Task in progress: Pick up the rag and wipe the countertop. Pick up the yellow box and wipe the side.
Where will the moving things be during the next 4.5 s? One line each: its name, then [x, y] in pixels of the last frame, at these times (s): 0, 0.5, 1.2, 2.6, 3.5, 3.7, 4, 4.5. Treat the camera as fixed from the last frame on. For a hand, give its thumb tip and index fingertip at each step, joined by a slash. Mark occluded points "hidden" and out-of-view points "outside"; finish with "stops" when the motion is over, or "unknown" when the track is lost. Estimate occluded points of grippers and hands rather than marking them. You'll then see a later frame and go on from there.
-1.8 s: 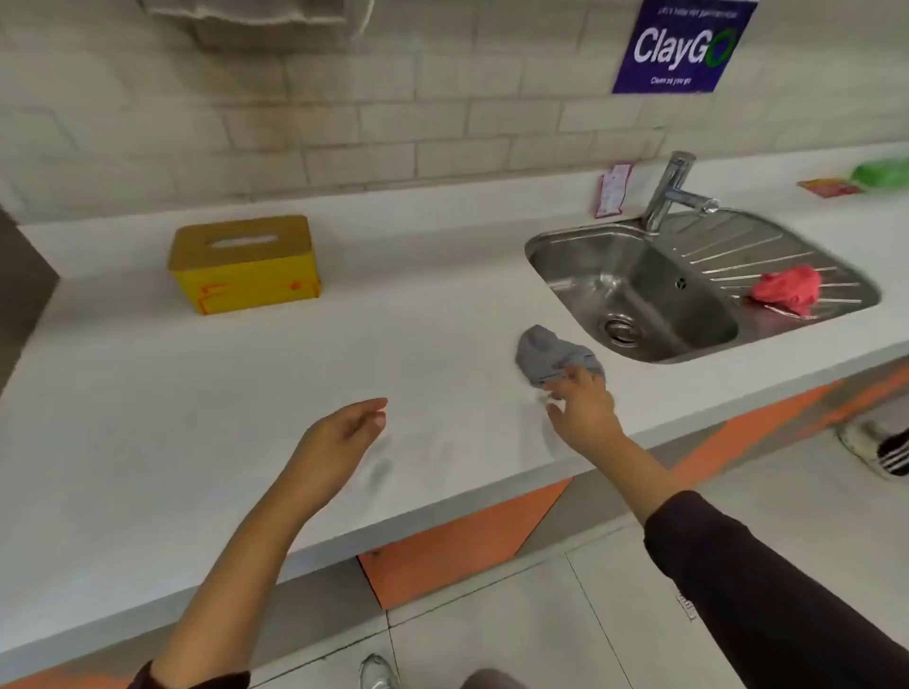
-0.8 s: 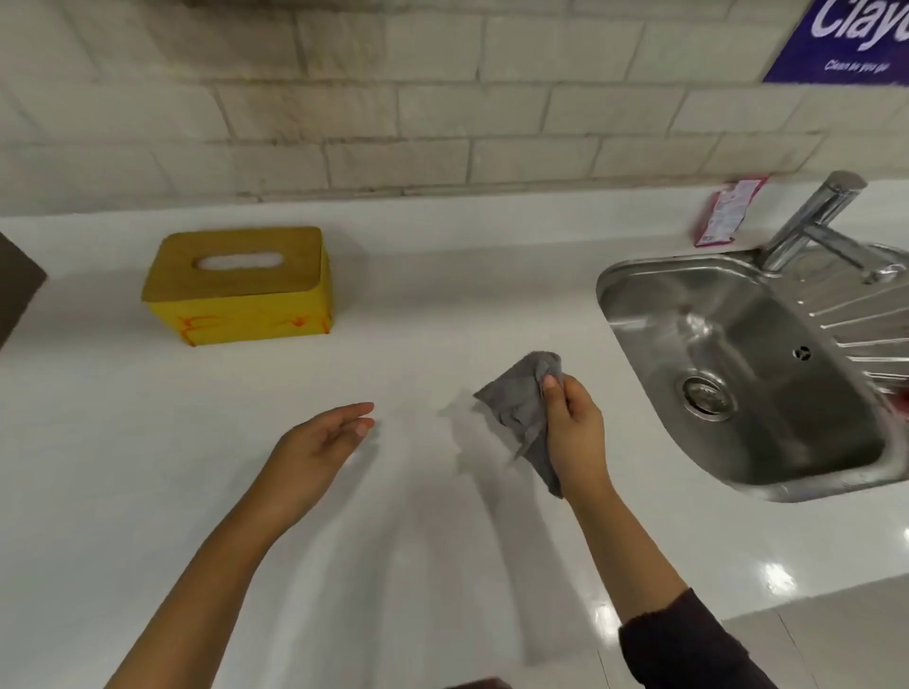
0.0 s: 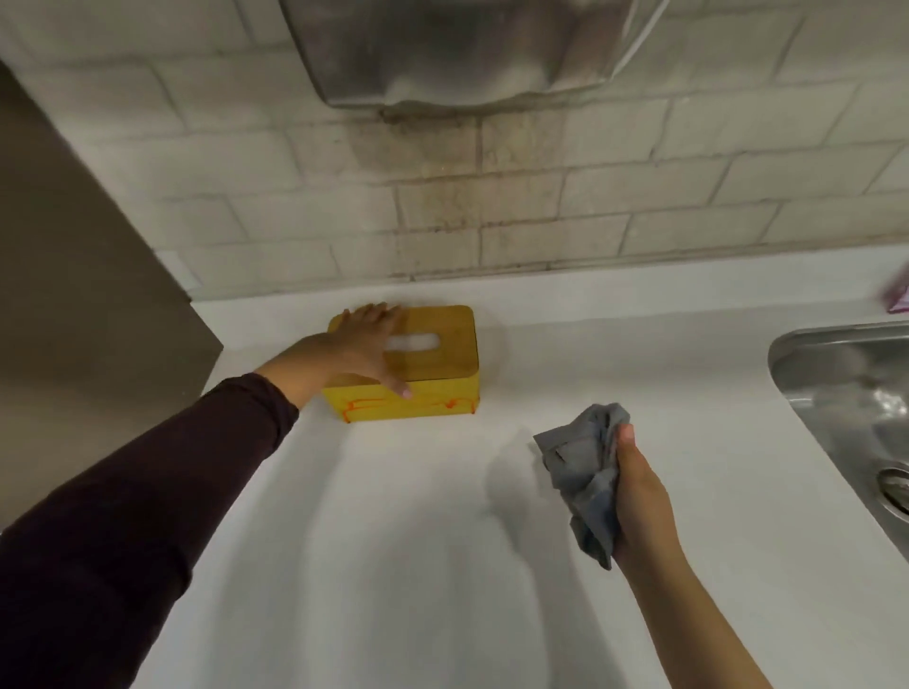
yellow tissue box with wooden lid: [406, 364] [402, 367] [472, 501] [532, 572] [532, 568] [531, 562] [539, 555] [546, 549]
gray cleaning rag: [587, 475] [593, 515] [683, 646] [650, 573] [631, 578] [631, 558] [615, 569] [615, 580]
left hand: [408, 398]/[402, 306] [413, 397]/[423, 307] [496, 490]/[486, 415] [573, 523]/[580, 487] [573, 517]/[580, 483] [572, 512]/[577, 481] [570, 514]/[580, 486] [569, 504]/[574, 479]
right hand: [625, 423]/[564, 445] [600, 494]/[584, 486] [692, 609]/[683, 568] [651, 568]/[663, 503] [618, 580]/[610, 511] [606, 558]/[612, 492] [615, 578]/[596, 513] [615, 582]/[593, 522]

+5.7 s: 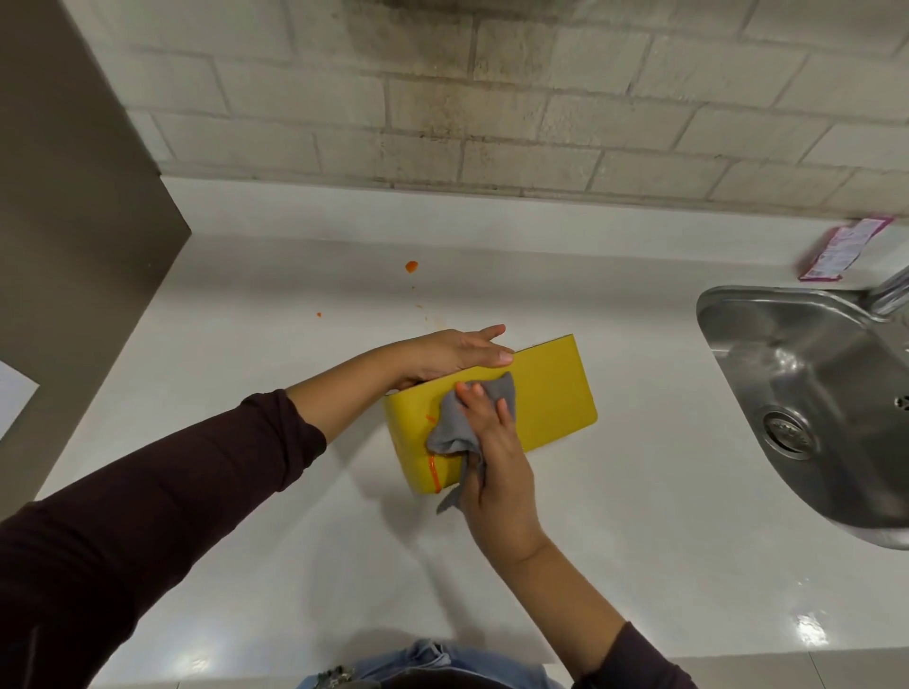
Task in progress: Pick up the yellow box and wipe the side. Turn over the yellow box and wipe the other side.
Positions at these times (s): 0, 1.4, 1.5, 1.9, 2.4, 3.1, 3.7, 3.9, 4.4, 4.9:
yellow tissue box with wooden lid: [497, 409] [490, 402] [489, 403] [491, 409] [492, 413] [502, 390] [498, 392] [501, 397] [501, 405] [495, 401]
gray cleaning rag: [463, 425] [435, 454] [435, 470] [472, 546] [565, 552] [592, 554] [592, 554] [592, 554] [614, 522] [630, 388]
left hand: [515, 356]/[520, 351] [506, 353]/[506, 353] [508, 352]/[508, 354] [509, 355]/[512, 357] [509, 356]/[513, 357] [483, 353]/[512, 327] [465, 337]/[479, 315] [468, 348]/[484, 330] [456, 346]/[484, 342] [455, 346]/[481, 342]
right hand: [472, 441]/[461, 385] [443, 467]/[411, 450] [447, 476]/[412, 464] [474, 537]/[446, 516] [544, 473]/[546, 504] [579, 432]/[561, 403] [548, 506]/[510, 470] [590, 533]/[564, 466] [596, 497]/[579, 474] [572, 379]/[578, 341]

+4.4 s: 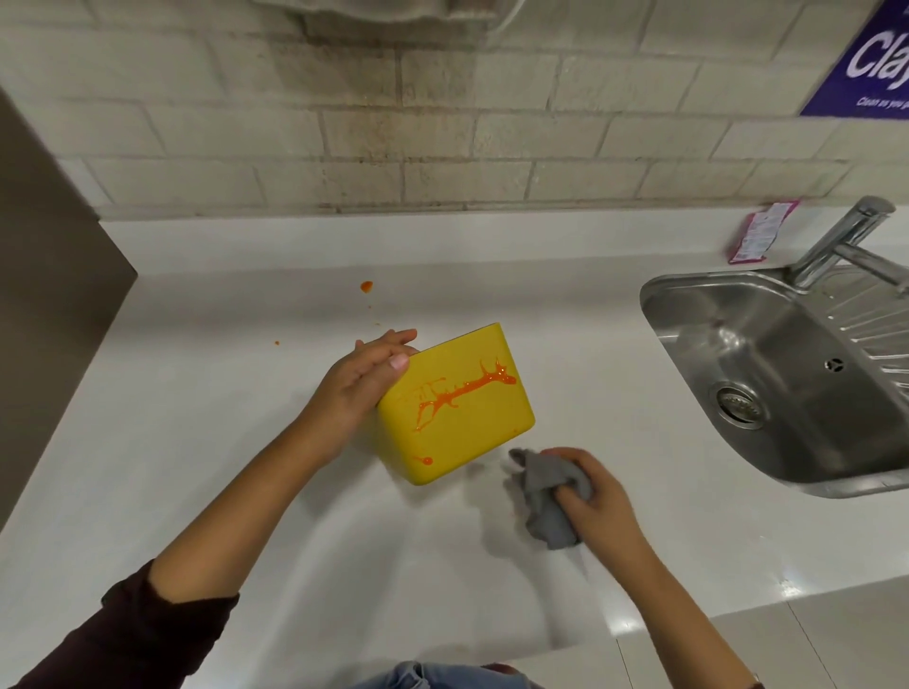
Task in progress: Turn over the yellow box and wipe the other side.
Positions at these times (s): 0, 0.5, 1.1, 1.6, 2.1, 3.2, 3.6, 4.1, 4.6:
yellow tissue box with wooden lid: [452, 406] [446, 403] [442, 400] [432, 388] [428, 396] [421, 386] stops
gray cleaning rag: [551, 497] [507, 364] [481, 365] [448, 349] [414, 350] [378, 364] [393, 355] [384, 355] [400, 356]
left hand: [403, 356]/[430, 349] [402, 355]/[428, 349] [402, 349]/[425, 344] [393, 338]/[413, 315] [399, 345]/[425, 350] [394, 334]/[414, 337] [389, 335]/[415, 332] [389, 334]/[416, 324] [391, 328]/[411, 303]
right hand: [558, 486]/[539, 466] [515, 374]/[515, 338] [498, 377]/[496, 346] [477, 362]/[472, 339] [453, 354]/[445, 340] [411, 376]/[407, 353] [433, 351]/[421, 334] [422, 353]/[408, 339] [434, 356]/[421, 348]

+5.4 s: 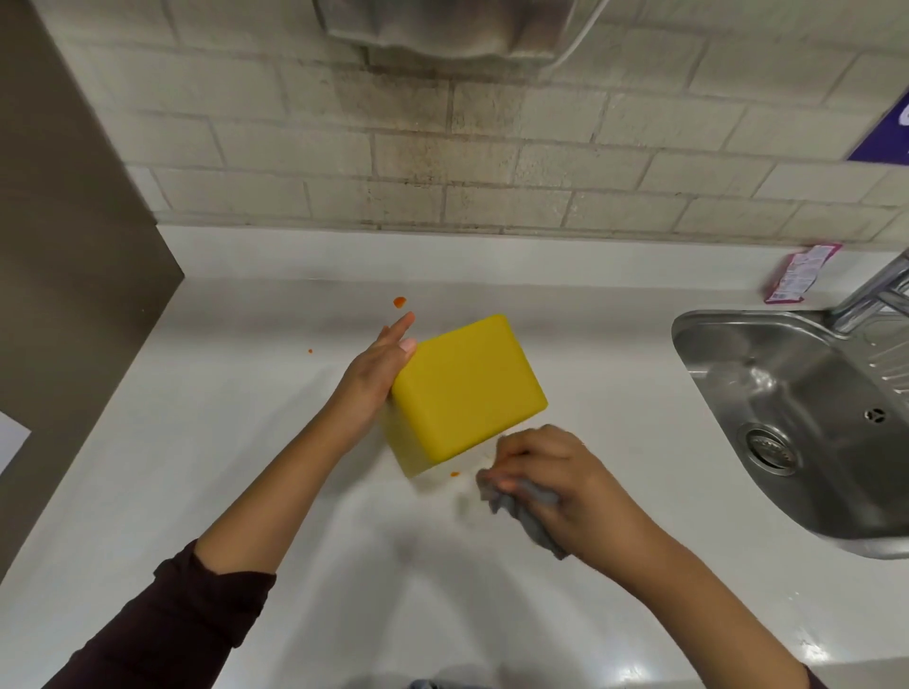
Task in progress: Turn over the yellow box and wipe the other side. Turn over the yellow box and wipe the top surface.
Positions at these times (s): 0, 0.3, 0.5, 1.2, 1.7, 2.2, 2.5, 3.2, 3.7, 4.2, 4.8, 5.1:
yellow tissue box with wooden lid: [464, 393] [418, 415] [367, 443] [324, 488] [306, 497] [299, 494] [301, 492] [304, 490] [312, 487] [317, 481] stops
gray cleaning rag: [521, 507] [565, 440] [533, 438] [453, 413] [371, 416] [375, 411] [338, 421] [347, 429] [336, 447] [308, 442] [290, 462] [285, 449]
left hand: [414, 336]/[416, 308] [366, 394]/[393, 359] [296, 446]/[332, 378] [227, 451]/[266, 451] [207, 476]/[252, 457] [202, 484]/[253, 460] [198, 490]/[254, 459] [203, 490]/[250, 460] [209, 489]/[250, 458] [209, 489]/[249, 458] [202, 487]/[246, 455] [211, 489]/[250, 458]
right hand: [503, 470]/[485, 479] [575, 411]/[549, 393] [560, 386]/[513, 382] [458, 386]/[447, 367] [370, 421]/[367, 404] [365, 406]/[359, 397] [332, 413]/[324, 421] [344, 413]/[341, 420] [342, 444]/[320, 424] [304, 456]/[293, 431] [308, 467]/[280, 445] [292, 449]/[281, 423]

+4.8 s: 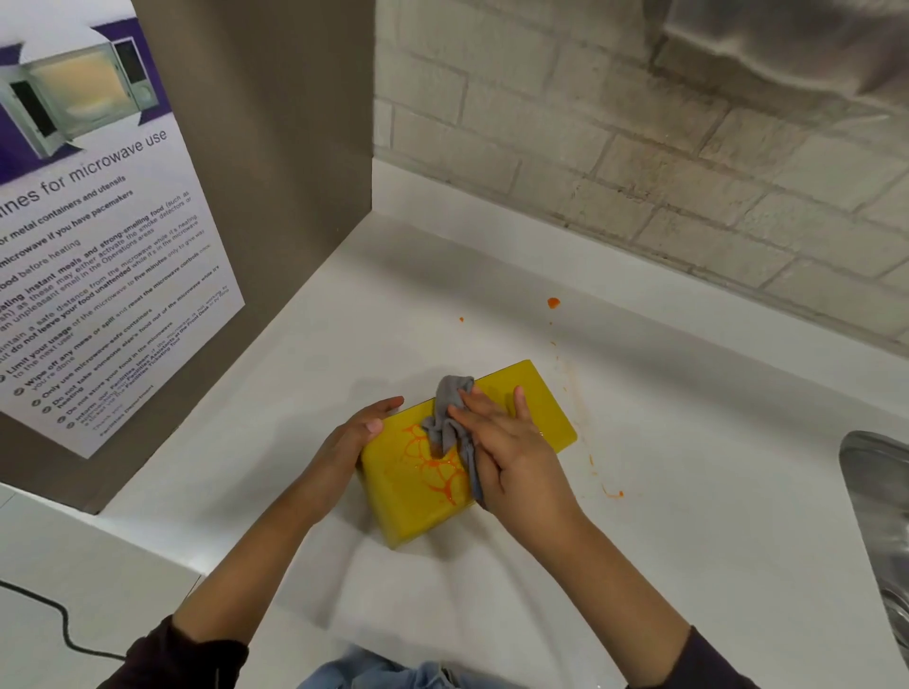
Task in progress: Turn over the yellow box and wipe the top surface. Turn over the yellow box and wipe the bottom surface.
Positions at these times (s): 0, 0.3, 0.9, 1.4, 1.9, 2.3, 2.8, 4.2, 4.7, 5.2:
yellow tissue box with wooden lid: [466, 448] [464, 449] [466, 447] [465, 445] [465, 446] [467, 438] [463, 446] [456, 449] [491, 441] [404, 426]
gray cleaning rag: [454, 425] [454, 411] [424, 428] [425, 434] [417, 447] [399, 500] [483, 576] [625, 601] stops
left hand: [380, 415]/[406, 398] [377, 418]/[405, 402] [377, 411]/[407, 398] [380, 415]/[408, 399] [378, 411]/[408, 398] [385, 412]/[404, 401] [383, 415]/[401, 396] [498, 367]/[467, 385] [549, 359]/[516, 377] [325, 376]/[367, 372]
right hand: [472, 437]/[451, 406] [466, 416]/[456, 385] [436, 435]/[420, 397] [441, 433]/[424, 392] [436, 443]/[413, 406] [416, 491]/[385, 471] [493, 523]/[456, 535] [545, 505]/[558, 472] [508, 486]/[603, 434] [621, 570]/[605, 516]

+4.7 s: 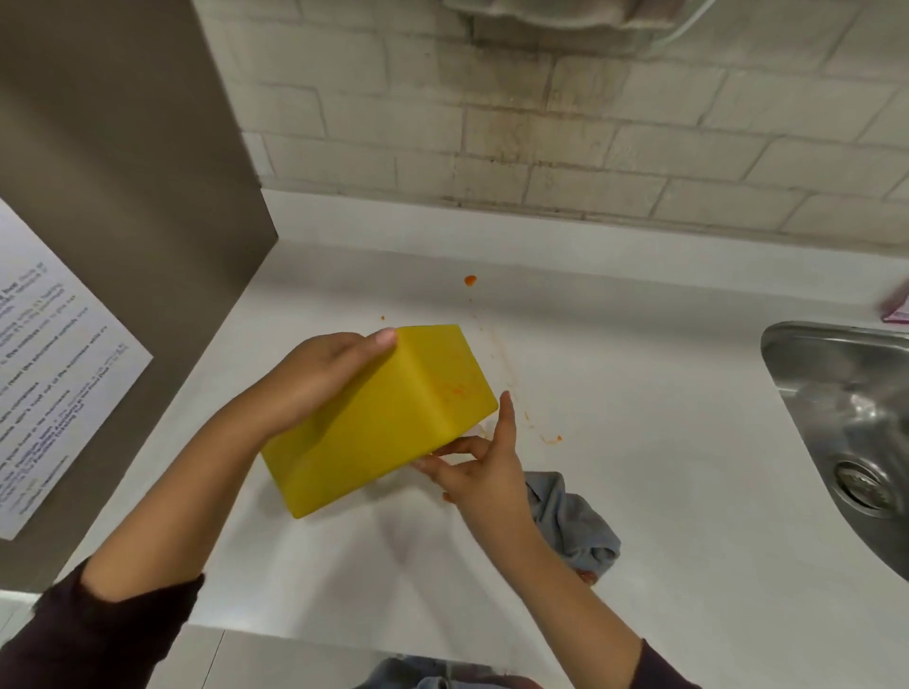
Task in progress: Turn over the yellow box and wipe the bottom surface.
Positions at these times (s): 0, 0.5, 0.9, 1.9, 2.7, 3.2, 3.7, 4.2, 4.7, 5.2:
yellow tissue box with wooden lid: [384, 416] [306, 426] [299, 429] [321, 458] [330, 442] [331, 438] [341, 423] [330, 407] [317, 429] [316, 446]
gray cleaning rag: [571, 526] [571, 526] [532, 518] [339, 398] [344, 409] [349, 422] [351, 462] [278, 472] [485, 435] [507, 450]
left hand: [397, 325]/[397, 352] [208, 397]/[259, 385] [203, 398]/[252, 386] [272, 414]/[304, 397] [278, 417]/[312, 394] [281, 410]/[312, 405] [274, 408]/[307, 389] [260, 397]/[288, 361] [332, 468]/[303, 420] [413, 526]/[366, 467]
right hand: [410, 453]/[504, 384] [555, 504]/[534, 460] [543, 539]/[515, 520] [358, 405]/[335, 373] [366, 417]/[348, 385] [374, 430]/[357, 426] [382, 466]/[371, 463] [309, 484]/[299, 488] [517, 399]/[476, 392] [532, 417]/[501, 415]

